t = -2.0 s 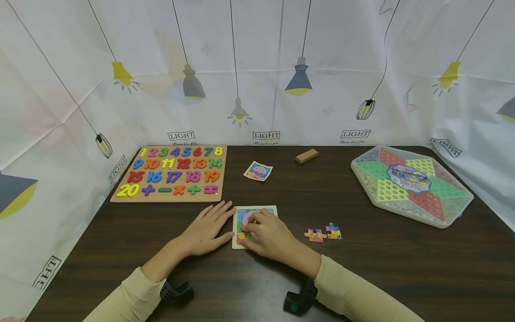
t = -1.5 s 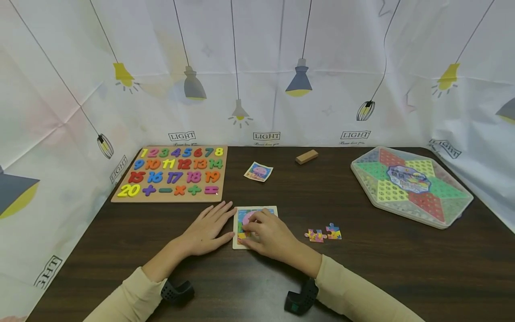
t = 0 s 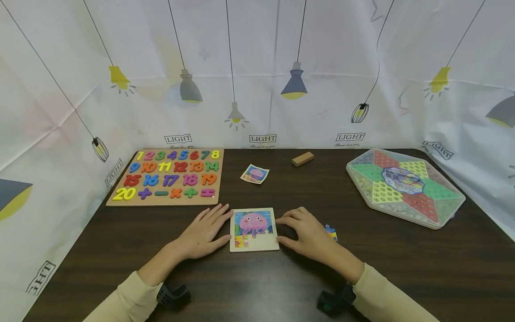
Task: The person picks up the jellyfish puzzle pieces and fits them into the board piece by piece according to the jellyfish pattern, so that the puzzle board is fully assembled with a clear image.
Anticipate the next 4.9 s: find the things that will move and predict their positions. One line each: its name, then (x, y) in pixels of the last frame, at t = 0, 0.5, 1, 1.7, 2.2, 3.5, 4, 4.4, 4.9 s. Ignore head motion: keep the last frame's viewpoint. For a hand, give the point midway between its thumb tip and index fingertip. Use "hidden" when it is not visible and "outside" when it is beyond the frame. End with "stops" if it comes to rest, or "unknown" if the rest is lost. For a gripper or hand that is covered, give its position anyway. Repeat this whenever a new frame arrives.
pink and yellow jigsaw piece with two side tabs: (311, 237) (311, 237) (311, 237) (312, 237) (312, 238) (310, 236) (302, 233) (291, 232) (274, 232)
right hand: (285, 229) (303, 230) (318, 233) (323, 236) (323, 236) (321, 235) (314, 232) (303, 231) (287, 231)

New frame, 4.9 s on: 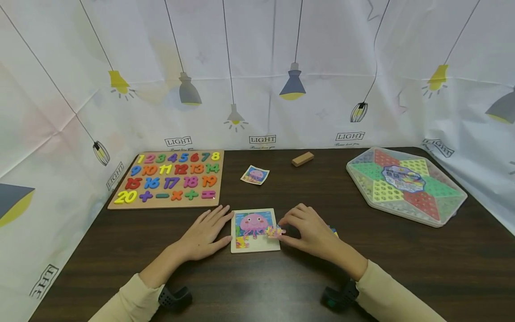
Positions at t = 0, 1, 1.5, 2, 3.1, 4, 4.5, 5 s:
pink and yellow jigsaw piece with two side tabs: (274, 233) (254, 238) stops
right hand: (287, 231) (270, 237) (269, 238) (268, 238) (264, 238) (270, 237) (283, 234) (299, 229)

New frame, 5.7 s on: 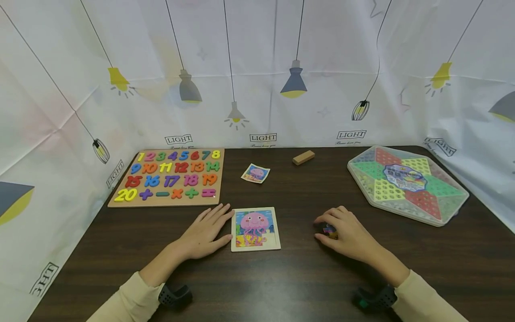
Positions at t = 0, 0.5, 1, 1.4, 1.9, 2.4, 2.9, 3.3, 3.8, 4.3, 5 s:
blue and yellow corner jigsaw piece: (331, 232) (332, 231) (332, 231) (331, 232) (329, 233) (319, 235) (305, 235) (291, 234) (278, 234) (271, 237) (270, 237)
right hand: (323, 228) (333, 229) (334, 229) (334, 230) (332, 231) (323, 234) (309, 234) (295, 233) (284, 233) (276, 235) (274, 236)

